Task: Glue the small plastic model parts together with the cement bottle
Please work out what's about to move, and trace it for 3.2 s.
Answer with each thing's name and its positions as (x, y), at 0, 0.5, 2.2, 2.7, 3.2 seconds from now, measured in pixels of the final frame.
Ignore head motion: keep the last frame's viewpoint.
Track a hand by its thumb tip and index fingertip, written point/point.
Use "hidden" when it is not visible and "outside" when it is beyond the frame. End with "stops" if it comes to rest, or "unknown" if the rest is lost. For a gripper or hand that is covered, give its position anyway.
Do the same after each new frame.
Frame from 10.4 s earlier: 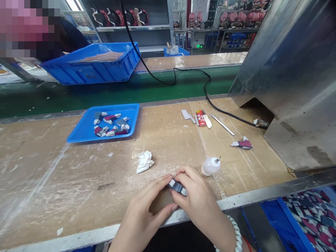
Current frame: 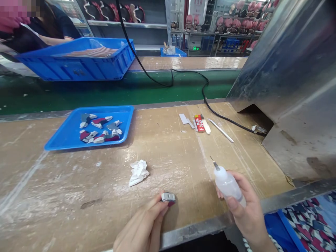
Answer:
clear plastic glue bottle: (228, 186) (233, 200) (224, 204) (227, 207) (232, 216)
maroon, grey and white model part: (168, 199) hidden hidden (180, 216) (179, 211)
right hand: (224, 196)/(224, 178) (231, 198)/(227, 190) (220, 199)/(221, 190) (217, 201)/(220, 192) (215, 208)/(222, 203)

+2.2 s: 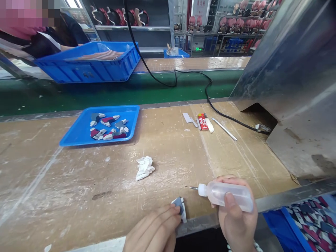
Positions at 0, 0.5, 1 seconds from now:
clear plastic glue bottle: (227, 195) (228, 197) (232, 205)
right hand: (223, 193)/(225, 185) (220, 193)/(223, 186) (219, 201)/(225, 197)

